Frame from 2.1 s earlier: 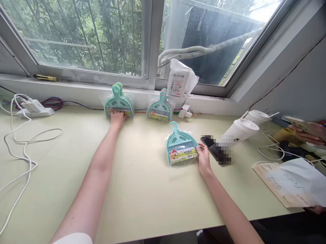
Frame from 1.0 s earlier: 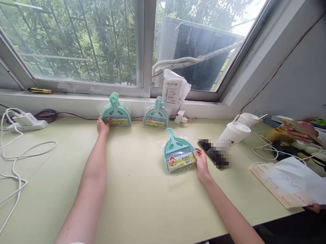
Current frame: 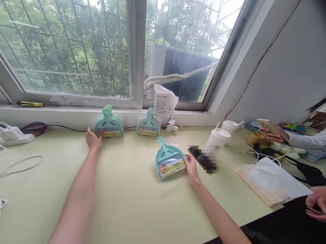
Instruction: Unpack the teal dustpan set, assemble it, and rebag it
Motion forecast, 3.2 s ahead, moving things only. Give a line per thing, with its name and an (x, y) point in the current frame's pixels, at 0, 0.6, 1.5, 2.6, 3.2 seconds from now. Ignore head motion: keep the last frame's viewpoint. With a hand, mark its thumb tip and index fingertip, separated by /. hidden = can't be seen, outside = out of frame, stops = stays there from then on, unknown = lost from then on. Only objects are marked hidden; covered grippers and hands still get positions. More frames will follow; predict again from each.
teal dustpan: (169, 159) (169, 157) (143, 159) (155, 157) (141, 160)
small teal hand brush: (169, 159) (167, 156) (145, 156) (156, 152) (142, 160)
colorful label card: (172, 168) (170, 165) (151, 164) (164, 160) (160, 163)
clear plastic bag: (169, 161) (169, 159) (143, 163) (101, 156) (91, 170)
left hand: (104, 133)/(89, 127) (128, 145)/(132, 146) (132, 164)/(135, 159) (82, 166)/(78, 159) (130, 158)/(133, 157)
right hand: (184, 157)/(185, 156) (185, 157)/(185, 155) (159, 162)/(156, 167) (165, 162)/(169, 158) (163, 162)/(161, 166)

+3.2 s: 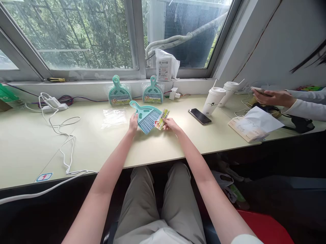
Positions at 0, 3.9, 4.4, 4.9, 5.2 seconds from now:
teal dustpan: (146, 116) (146, 125) (146, 125) stops
small teal hand brush: (148, 119) (178, 125) stops
colorful label card: (162, 119) (188, 117) stops
left hand: (138, 114)/(141, 114) (134, 118)/(134, 121) (133, 118)/(134, 121) (136, 120)/(135, 123) (137, 121)/(135, 126)

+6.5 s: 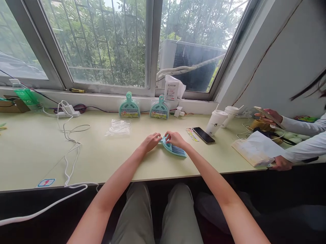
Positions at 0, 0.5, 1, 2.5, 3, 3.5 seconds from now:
teal dustpan: (173, 149) (173, 148) (164, 138) (152, 132) (150, 132) (149, 131)
small teal hand brush: (174, 148) (174, 148) (166, 138) (154, 134) (152, 135) (151, 134)
left hand: (157, 142)/(161, 142) (155, 142)/(159, 143) (159, 131)/(159, 129) (150, 132)/(147, 128) (147, 132)/(144, 128) (144, 127)/(146, 130)
right hand: (167, 143)/(165, 138) (167, 143)/(165, 139) (162, 133)/(162, 130) unknown

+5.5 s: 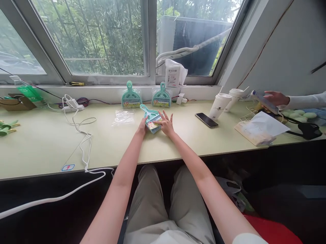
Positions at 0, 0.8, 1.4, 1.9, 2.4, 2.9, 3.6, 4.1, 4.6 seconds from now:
teal dustpan: (152, 120) (151, 115) (156, 115) (157, 117) (157, 117) (158, 123) (160, 120) (159, 116) (158, 112)
small teal hand brush: (153, 121) (153, 115) (157, 115) (158, 117) (158, 117) (159, 123) (160, 120) (160, 116) (159, 113)
colorful label card: (154, 124) (156, 120) (162, 119) (162, 121) (162, 121) (163, 125) (163, 122) (163, 120) (163, 117)
clear plastic bag: (123, 117) (123, 117) (123, 117) (123, 117) (127, 121) (128, 121) (132, 117) (145, 110) (147, 104)
left hand: (148, 115)/(149, 116) (151, 119)/(147, 113) (155, 121)/(150, 112) (150, 116)/(150, 112) (139, 124)/(141, 122) (141, 124)/(141, 123) (139, 121)/(142, 116) (149, 117)/(151, 111) (150, 113)/(149, 108)
right hand: (160, 123)/(152, 122) (162, 118)/(170, 113) (162, 118)/(164, 115) (161, 119)/(163, 118) (162, 121)/(164, 119) (164, 124)/(165, 122) (164, 122)/(165, 120) (162, 120)/(164, 119) (163, 117)/(164, 117)

